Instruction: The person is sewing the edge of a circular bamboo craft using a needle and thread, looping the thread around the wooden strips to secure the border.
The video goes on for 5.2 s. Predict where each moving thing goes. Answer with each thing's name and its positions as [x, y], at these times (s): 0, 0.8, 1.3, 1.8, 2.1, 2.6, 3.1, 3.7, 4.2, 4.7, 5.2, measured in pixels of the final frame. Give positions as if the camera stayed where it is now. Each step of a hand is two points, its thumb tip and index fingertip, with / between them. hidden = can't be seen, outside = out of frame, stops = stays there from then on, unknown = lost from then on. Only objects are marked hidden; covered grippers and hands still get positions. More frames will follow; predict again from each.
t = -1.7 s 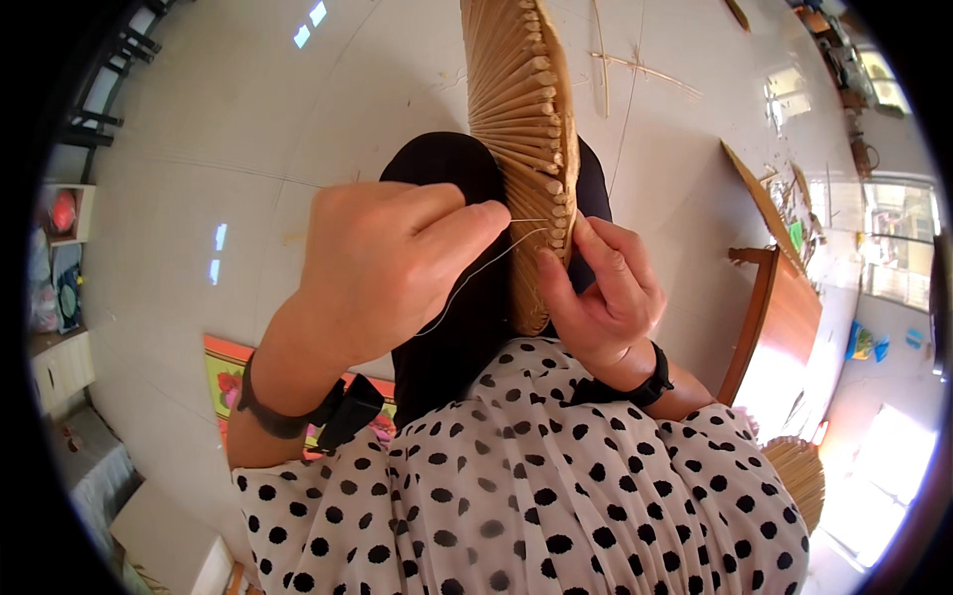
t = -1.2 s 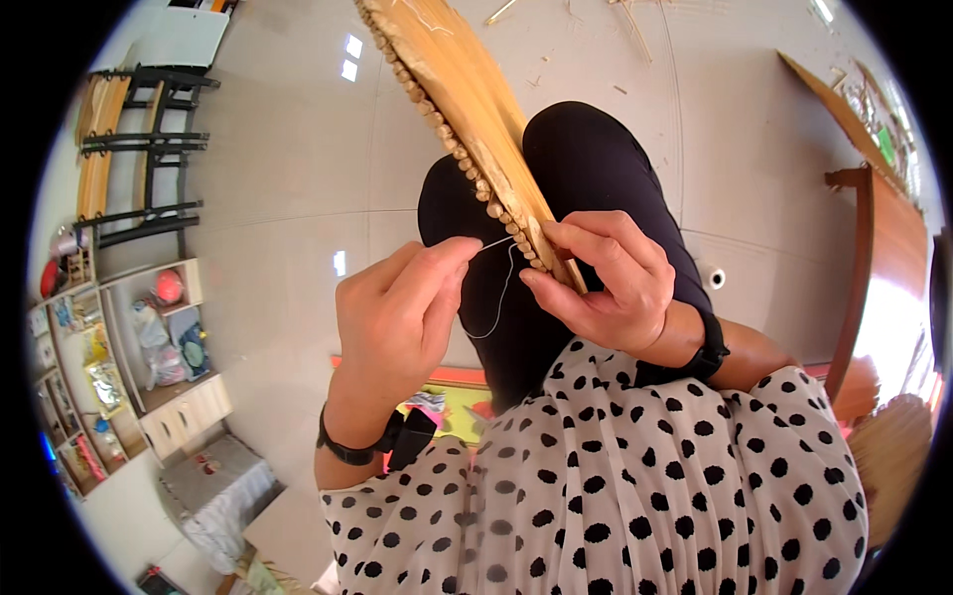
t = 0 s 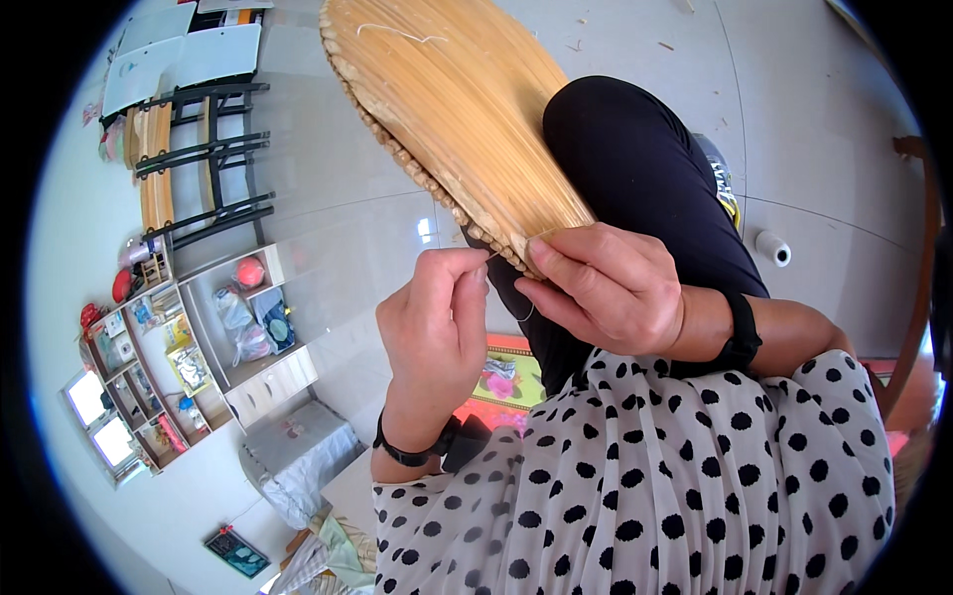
round bamboo tray: [454, 119] [464, 143] [477, 143] [479, 81] [480, 93] [472, 138] [470, 147] [464, 135] [488, 114] [459, 158] [433, 148]
sewing needle with white thread: [494, 256] [570, 216] hidden hidden hidden [338, 115] [341, 89] [297, 152] [276, 350] [343, 122] [307, 179]
left hand: [474, 268]/[473, 264] [489, 269]/[457, 258] [599, 248]/[543, 240] [416, 152]/[387, 153] [360, 145]/[343, 134] [311, 118]/[269, 116] [351, 88]/[355, 81] [296, 165]/[308, 158] [277, 350]/[279, 347] [376, 152]/[366, 127] [332, 185]/[347, 188]
right hand: [536, 276]/[542, 250] [629, 217]/[614, 197] [517, 168]/[452, 191] [419, 47]/[384, 39] [387, 87]/[368, 66] [364, 91]/[388, 51] [349, 92]/[387, 53] [365, 61]/[407, 32] [423, 17]/outside [378, 114]/[414, 82] [392, 118]/[425, 95]

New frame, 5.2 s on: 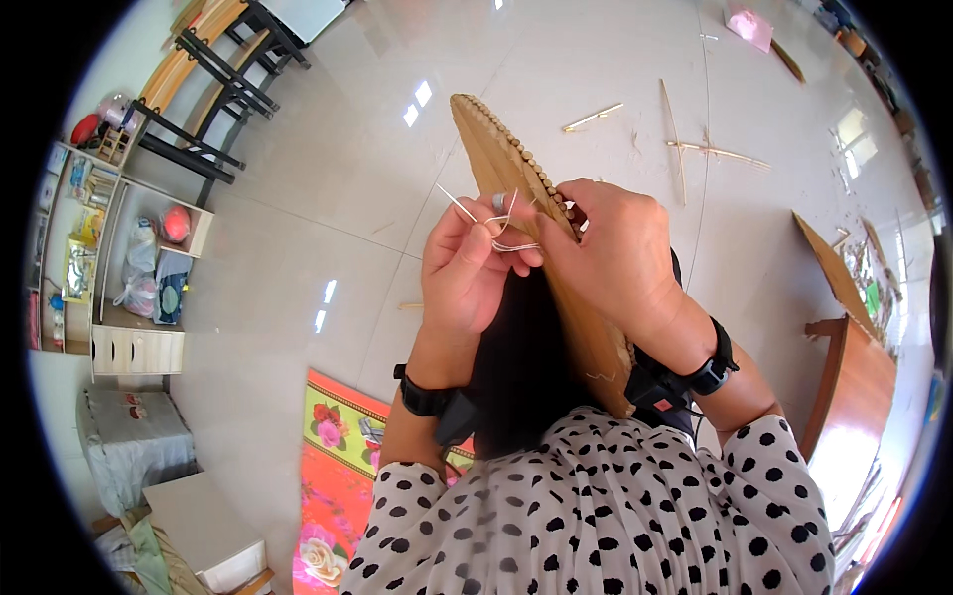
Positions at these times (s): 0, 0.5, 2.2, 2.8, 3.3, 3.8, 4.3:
round bamboo tray: [543, 245] [543, 214] [536, 217] [560, 260] [557, 261] [567, 253] [567, 242]
sewing needle with white thread: [459, 204] [464, 209] [436, 269] [506, 228] [526, 198] [558, 231] [593, 239]
left hand: [483, 225]/[494, 235] [491, 230]/[495, 238] [433, 269]/[442, 291] [505, 244]/[515, 261] [521, 232]/[534, 245] [524, 260]/[528, 242] [559, 261]/[558, 253]
right hand: [552, 215]/[573, 215] [560, 218]/[574, 213] [527, 336]/[541, 261] [588, 293]/[596, 242] [598, 265]/[606, 233] [618, 263]/[637, 223] [621, 268]/[633, 223]

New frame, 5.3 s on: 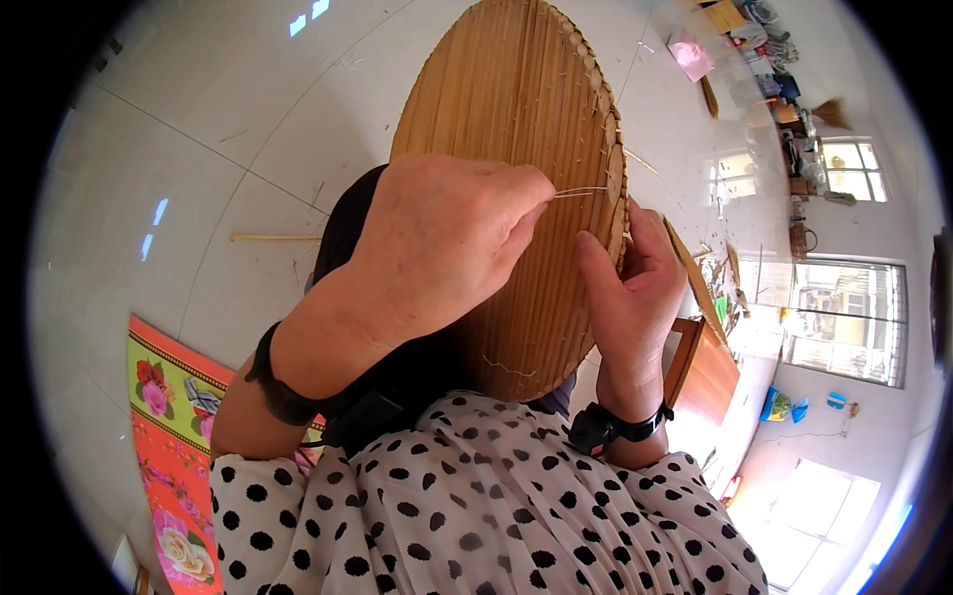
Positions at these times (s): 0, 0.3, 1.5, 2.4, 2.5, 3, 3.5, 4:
round bamboo tray: [515, 193] [515, 194] [519, 194] [565, 141] [558, 138] [504, 159] [494, 145] [493, 141]
sewing needle with white thread: [575, 195] [575, 196] [578, 196] [496, 198] [493, 192] [438, 201] [385, 231] [407, 220]
left hand: [516, 205]/[531, 197] [515, 206]/[530, 198] [518, 207]/[534, 199] [470, 178]/[491, 169] [464, 178]/[485, 169] [375, 218]/[410, 199] [344, 240]/[373, 216] [375, 229]/[402, 210]
right hand: [584, 240]/[607, 192] [584, 240]/[608, 192] [584, 240]/[608, 192] [545, 237]/[572, 187] [542, 236]/[566, 185] [503, 285]/[527, 185] [489, 332]/[501, 199] [489, 339]/[509, 203]

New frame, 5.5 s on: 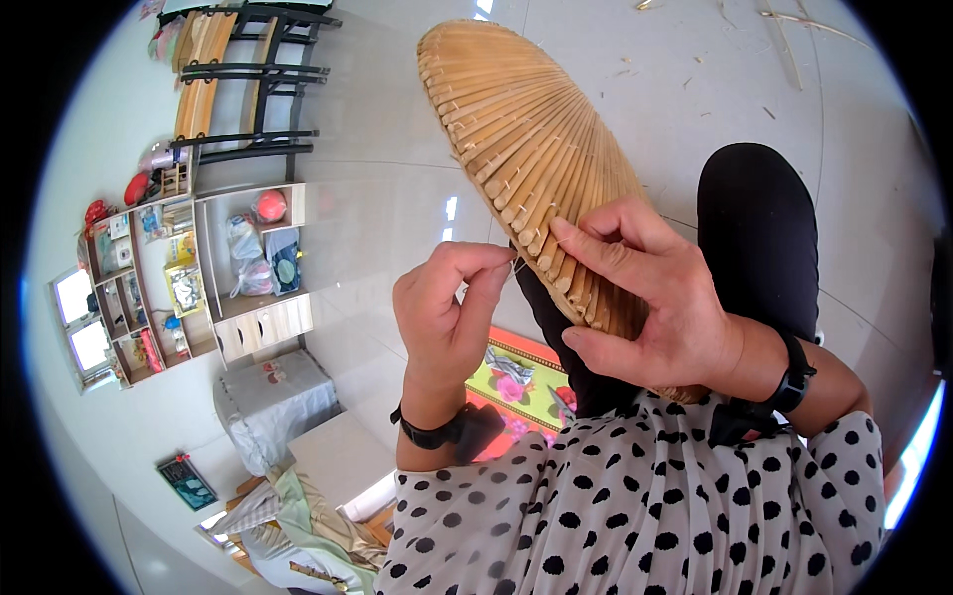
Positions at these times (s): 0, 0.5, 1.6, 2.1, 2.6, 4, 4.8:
round bamboo tray: [545, 186] [547, 198] [542, 206] [549, 200] [537, 206] [672, 133] [634, 167]
sewing needle with white thread: [520, 256] [569, 232] [571, 238] [589, 231] hidden hidden [616, 211]
left hand: [495, 264]/[497, 262] [503, 262]/[500, 256] [500, 260]/[471, 241] [505, 276]/[484, 235] [437, 155]/[428, 146] [622, 180]/[646, 172] [664, 246]/[661, 228]
right hand: [582, 336]/[559, 230] [576, 324]/[558, 233] [568, 330]/[542, 239] [566, 326]/[549, 239] [545, 317]/[528, 244] [680, 122]/[721, 112] [675, 175]/[697, 147]

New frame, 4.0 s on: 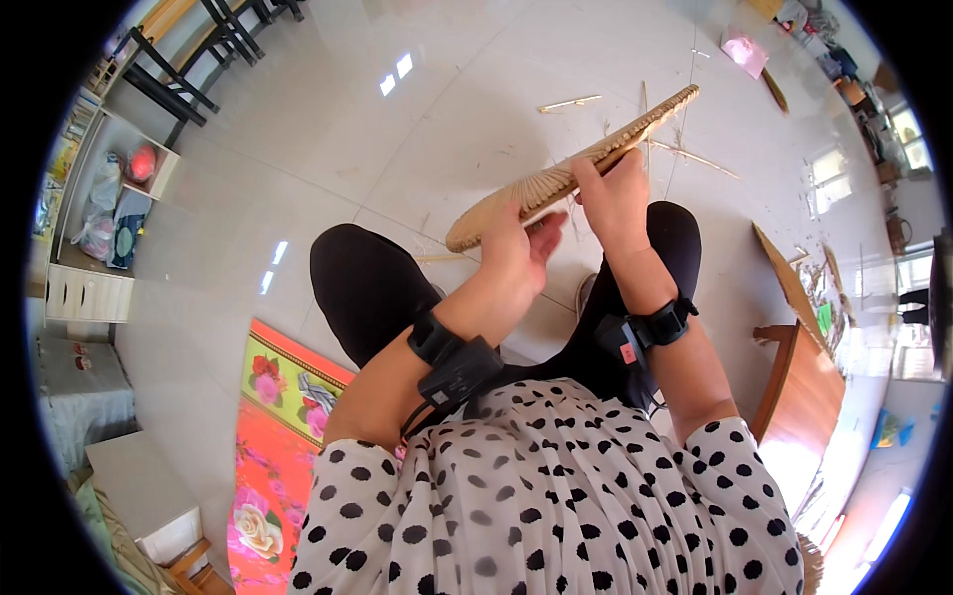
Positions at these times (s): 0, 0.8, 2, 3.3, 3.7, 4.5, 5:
round bamboo tray: [566, 173] [539, 178] [519, 183] [515, 196] [524, 189] [525, 155] [529, 146]
small gray striped cloth: [326, 399] [326, 399] [326, 399] [326, 399] [326, 399] [335, 334] [357, 235]
left hand: [513, 201]/[530, 204] [552, 236]/[550, 225] [363, 215]/[369, 218] [374, 241]/[371, 221] [363, 441]/[356, 431] [337, 375]/[333, 360] [325, 234]/[326, 240]
right hand: [579, 161]/[609, 166] [575, 183]/[593, 173] [558, 192]/[579, 213] [550, 230]/[565, 226] [598, 201]/[605, 193] [535, 222]/[553, 219] [518, 236]/[537, 228]

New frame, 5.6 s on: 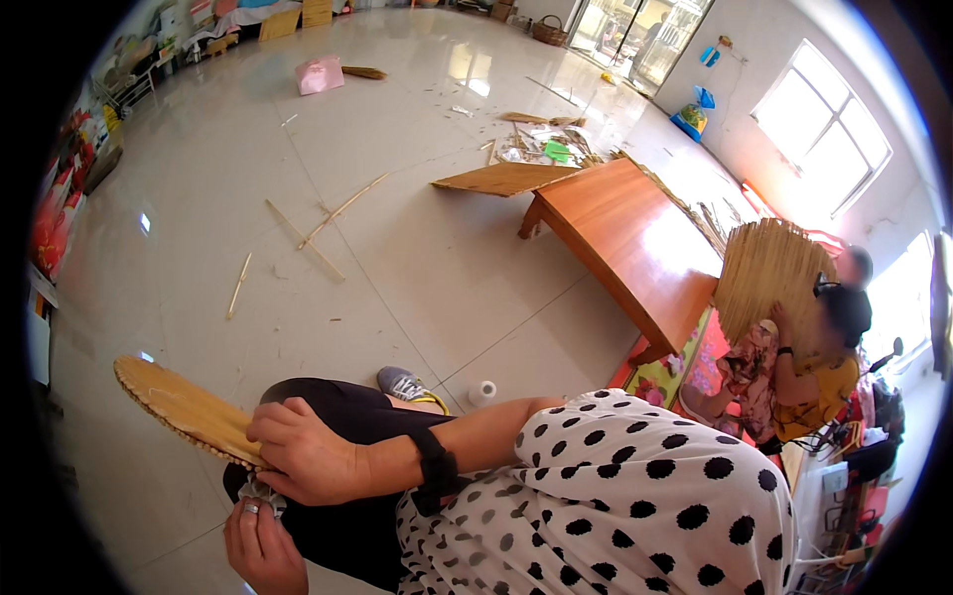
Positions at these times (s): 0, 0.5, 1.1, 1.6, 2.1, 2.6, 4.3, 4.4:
round bamboo tray: [209, 421] [207, 421] [199, 426] [236, 453] [235, 449] [237, 439] [250, 423] [245, 426]
sewing needle with white thread: [266, 501] [266, 501] [266, 501] [266, 501] [290, 479] [282, 538] [290, 478] [288, 480]
small gray striped cloth: [261, 495] [279, 523] [285, 535] [239, 533] [278, 492] [287, 547] hidden hidden
left hand: [278, 516]/[264, 503] [266, 509]/[259, 512] [282, 518]/[273, 521] [254, 534]/[242, 541] [287, 495]/[277, 501] [287, 555]/[279, 565] [272, 501]/[275, 496] [274, 501]/[276, 497]
right hand: [271, 480]/[275, 467] [271, 486]/[275, 472] [281, 485]/[277, 473] [288, 467]/[279, 455] [290, 467]/[279, 452] [290, 447]/[275, 430] [313, 441]/[290, 398] [313, 446]/[289, 399]

